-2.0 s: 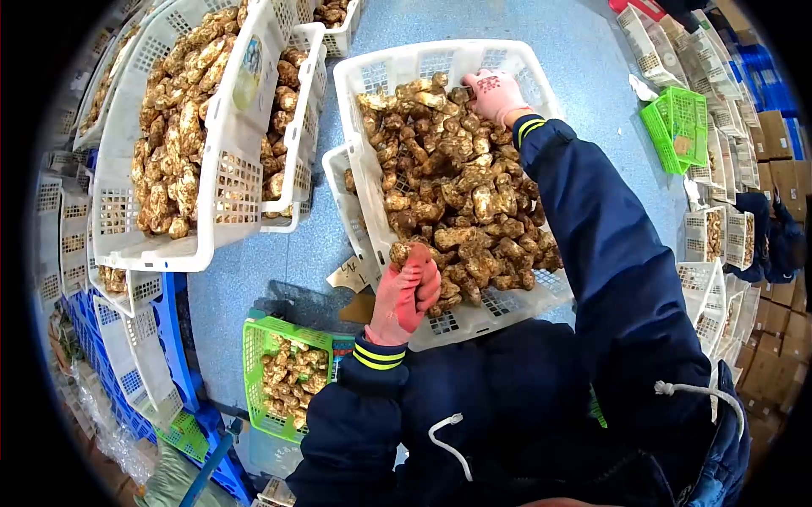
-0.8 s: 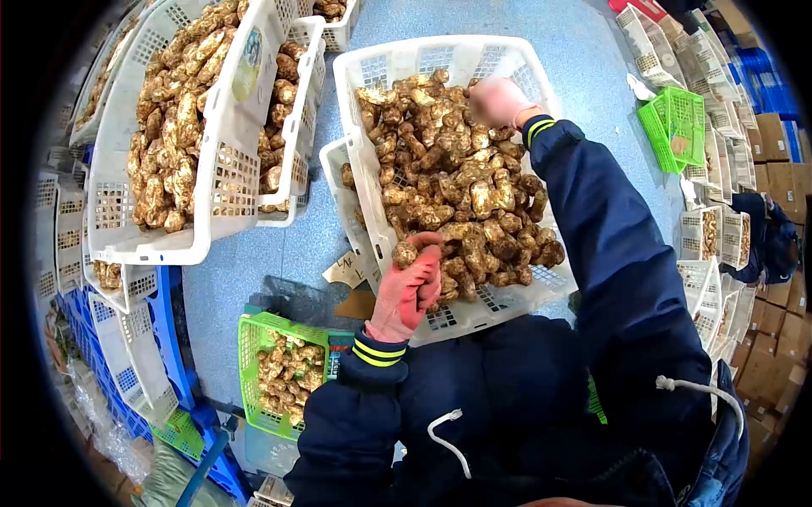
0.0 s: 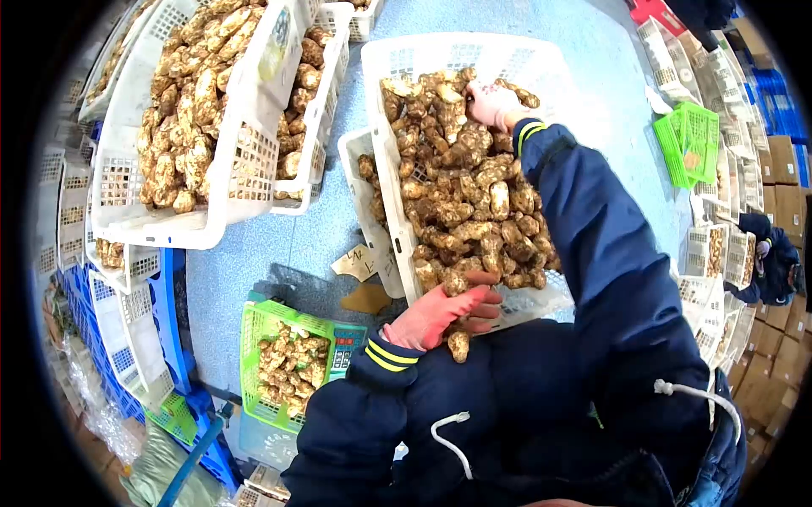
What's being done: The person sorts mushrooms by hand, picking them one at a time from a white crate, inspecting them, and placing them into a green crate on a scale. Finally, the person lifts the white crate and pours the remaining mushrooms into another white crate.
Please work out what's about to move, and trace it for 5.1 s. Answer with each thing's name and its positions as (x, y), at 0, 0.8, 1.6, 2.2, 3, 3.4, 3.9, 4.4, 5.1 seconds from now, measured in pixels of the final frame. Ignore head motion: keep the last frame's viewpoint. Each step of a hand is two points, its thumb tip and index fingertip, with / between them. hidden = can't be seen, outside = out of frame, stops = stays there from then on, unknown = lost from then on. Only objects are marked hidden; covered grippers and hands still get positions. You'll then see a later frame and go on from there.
small bunch of brown mushrooms: (457, 304) (437, 287) (440, 279) (439, 274) (284, 384) hidden hidden hidden hidden
pale curved mushroom: hidden hidden (489, 124) (509, 104) (514, 103) (501, 101) (501, 101) (501, 101) hidden
left hand: (482, 285)/(492, 282) (451, 254)/(472, 256) (450, 255)/(461, 250) (450, 256)/(452, 233) (289, 389)/(269, 379) (351, 330)/(341, 294) (418, 284)/(427, 262) (406, 280)/(421, 265) (402, 277)/(419, 263)
right hand: (473, 98)/(471, 89) (474, 126)/(463, 92) (495, 134)/(483, 108) (539, 89)/(516, 93) (526, 110)/(523, 101) (494, 132)/(484, 128) (446, 140)/(457, 115) (450, 127)/(453, 112) (475, 110)/(466, 95)

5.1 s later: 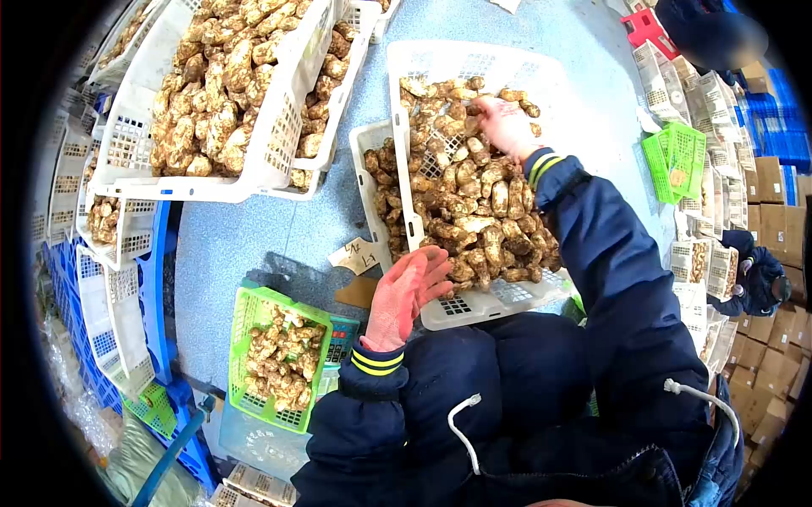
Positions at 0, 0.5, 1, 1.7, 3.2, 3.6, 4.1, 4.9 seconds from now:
long tan mushroom: hidden hidden (449, 115) (475, 130) (428, 270) (373, 294) hidden hidden
brown stubby mushroom: hidden hidden hidden hidden hidden hidden (487, 101) (457, 218)
left hand: (418, 257)/(432, 247) (418, 257)/(432, 247) (420, 255)/(436, 247) (420, 259)/(435, 247) (409, 237)/(429, 232) (343, 276)/(352, 261) (287, 335)/(288, 316) (427, 254)/(438, 235)
right hand: (486, 114)/(478, 100) (460, 152)/(456, 151) (457, 115)/(452, 114) (498, 120)/(468, 106) (460, 99)/(460, 79) (508, 117)/(498, 111) (492, 94)/(489, 88) (495, 200)/(464, 167)

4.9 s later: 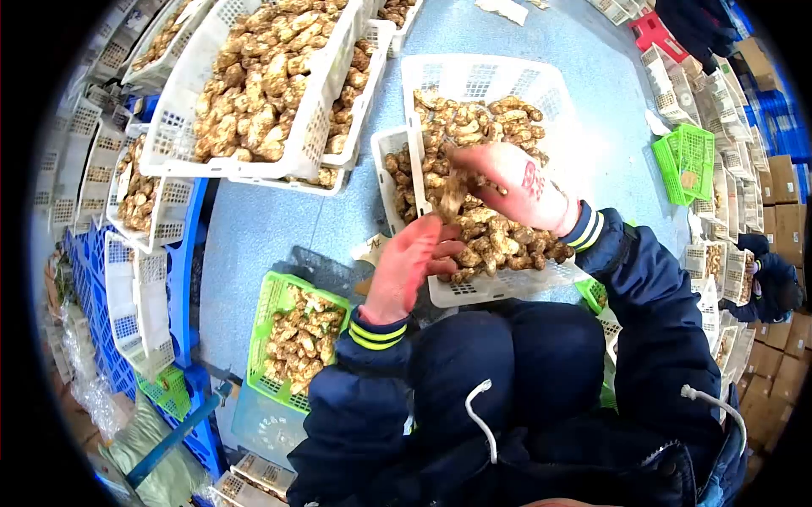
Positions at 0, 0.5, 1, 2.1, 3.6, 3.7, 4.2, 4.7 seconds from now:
brown stubby mushroom: (453, 193) (325, 306) hidden hidden hidden hidden hidden hidden
dark brown mushroom: hidden hidden hidden hidden (484, 233) (482, 252) (308, 346) hidden
left hand: (430, 225)/(441, 213) (323, 315)/(336, 306) (429, 257)/(438, 226) (437, 255)/(450, 247) (486, 264)/(470, 226) (488, 266)/(484, 246) (293, 349)/(314, 342) (353, 300)/(373, 286)
right hand: (486, 180)/(455, 150) (579, 109)/(569, 96) (510, 112)/(512, 97) (532, 159)/(521, 132) (512, 206)/(495, 210) (503, 229)/(488, 226) (514, 180)/(521, 161) (527, 134)/(528, 124)

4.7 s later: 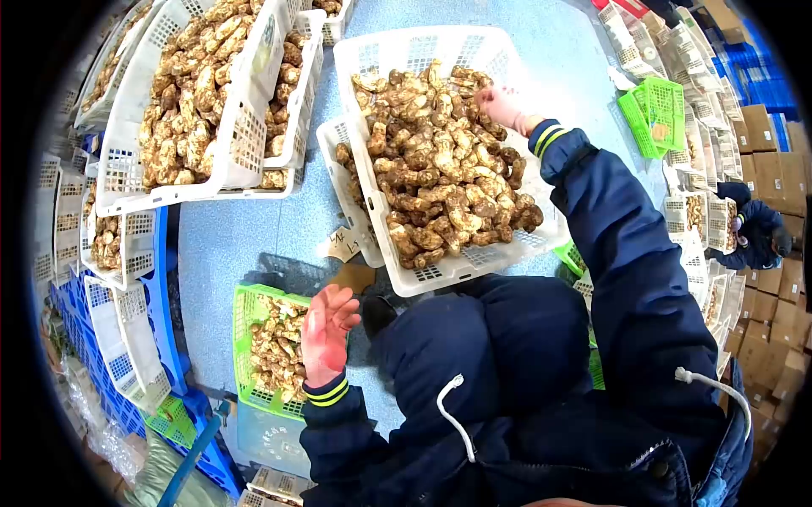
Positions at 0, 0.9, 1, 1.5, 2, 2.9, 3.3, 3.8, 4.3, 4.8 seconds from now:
left hand: (312, 305)/(332, 287) (336, 278)/(354, 266) unknown
right hand: (477, 103)/(478, 92) (461, 102)/(455, 90) (465, 139)/(453, 120) (472, 150)/(462, 142) (477, 175)/(468, 152) (492, 118)/(488, 105) (510, 188)/(498, 171) (490, 120)/(478, 102) (498, 160)/(501, 162) (469, 131)/(467, 110)

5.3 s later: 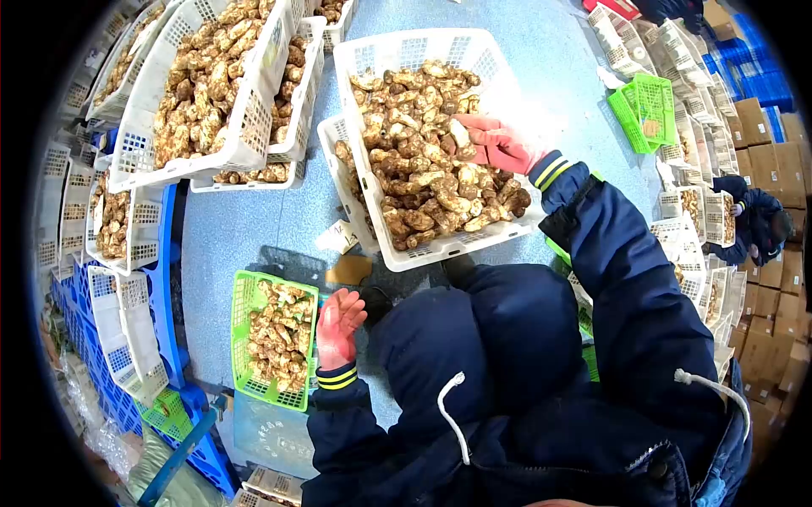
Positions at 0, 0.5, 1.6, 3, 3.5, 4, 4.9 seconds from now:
pale mushroom with brown cap: (461, 136) (476, 112) hidden hidden hidden hidden hidden
large handful of brown mushrooms: hidden hidden hidden hidden (450, 167) (450, 107) hidden
left hand: (326, 301)/(341, 289) (329, 302)/(344, 292) (328, 298)/(342, 291) (386, 192)/(386, 184) (443, 159)/(401, 150) (428, 99)/(421, 102) (385, 209)/(398, 200)
right hand: (475, 128)/(454, 117) (473, 124)/(471, 102) (486, 151)/(479, 144) (472, 146)/(471, 150) (457, 138)/(459, 145) (466, 93)/(454, 86) (481, 126)/(466, 102)

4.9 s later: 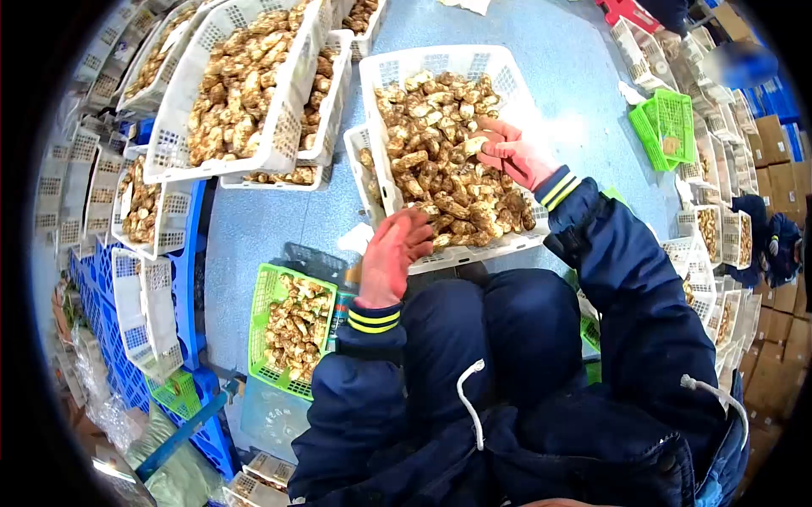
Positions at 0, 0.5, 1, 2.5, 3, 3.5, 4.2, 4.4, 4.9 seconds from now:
thick mottled mushroom: (475, 146) (361, 250) (266, 380) (372, 244) (381, 221) hidden hidden hidden hidden
pale-stemmed mushroom: hidden hidden hidden hidden hidden (488, 158) (469, 168) (444, 168) (366, 254)
left hand: (400, 217)/(412, 210) (367, 276)/(375, 244) (282, 403)/(278, 357) (389, 253)/(386, 243) (400, 236)/(394, 216) (377, 231)/(379, 213) (386, 237)/(392, 227) (400, 236)/(412, 224) (374, 269)/(384, 241)
right hand: (491, 144)/(479, 121) (437, 265)/(400, 220) (351, 335)/(327, 302) (458, 222)/(452, 192) (483, 188)/(479, 178) (481, 172)/(487, 148) (486, 162)/(474, 150) (462, 173)/(450, 151) (481, 182)/(466, 169)

